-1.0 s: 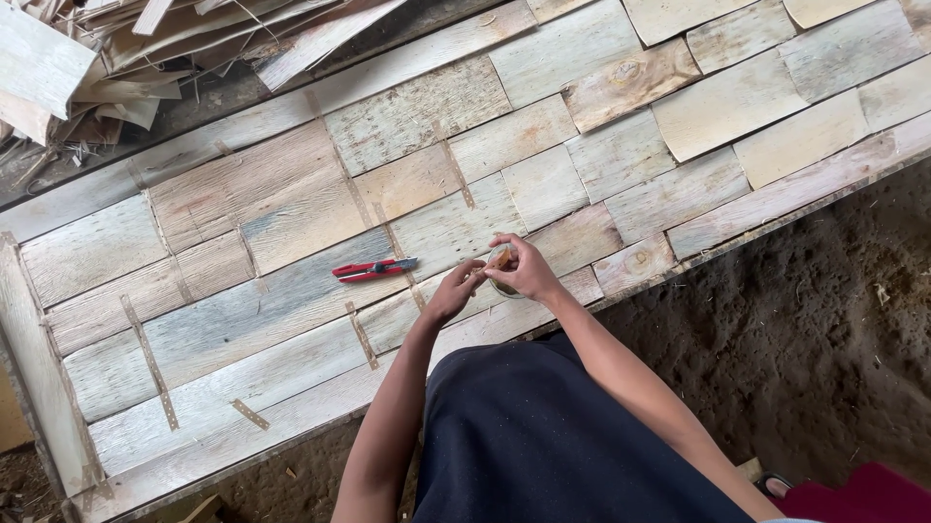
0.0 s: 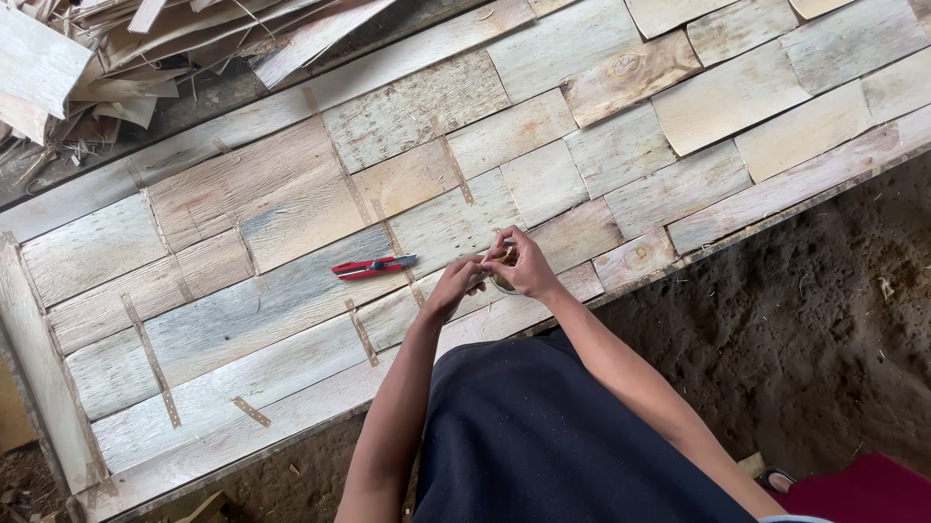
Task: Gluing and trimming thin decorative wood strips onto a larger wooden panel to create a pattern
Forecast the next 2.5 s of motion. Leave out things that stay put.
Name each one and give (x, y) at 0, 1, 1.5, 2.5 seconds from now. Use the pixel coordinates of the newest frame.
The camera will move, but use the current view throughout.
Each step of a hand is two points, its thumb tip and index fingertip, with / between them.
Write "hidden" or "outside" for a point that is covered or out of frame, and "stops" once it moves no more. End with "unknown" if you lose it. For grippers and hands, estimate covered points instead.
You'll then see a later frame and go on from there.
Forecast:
roll of brown paper tape: (477, 270) (440, 278) stops
short strip of brown paper tape: hidden (482, 253) (502, 255) (505, 264)
left hand: (481, 266)/(494, 266) (456, 290)/(451, 265) (507, 258)/(504, 241) (492, 262)/(492, 251)
right hand: (483, 265)/(497, 245) (507, 251)/(518, 244) (498, 265)/(511, 254) (517, 269)/(515, 266)

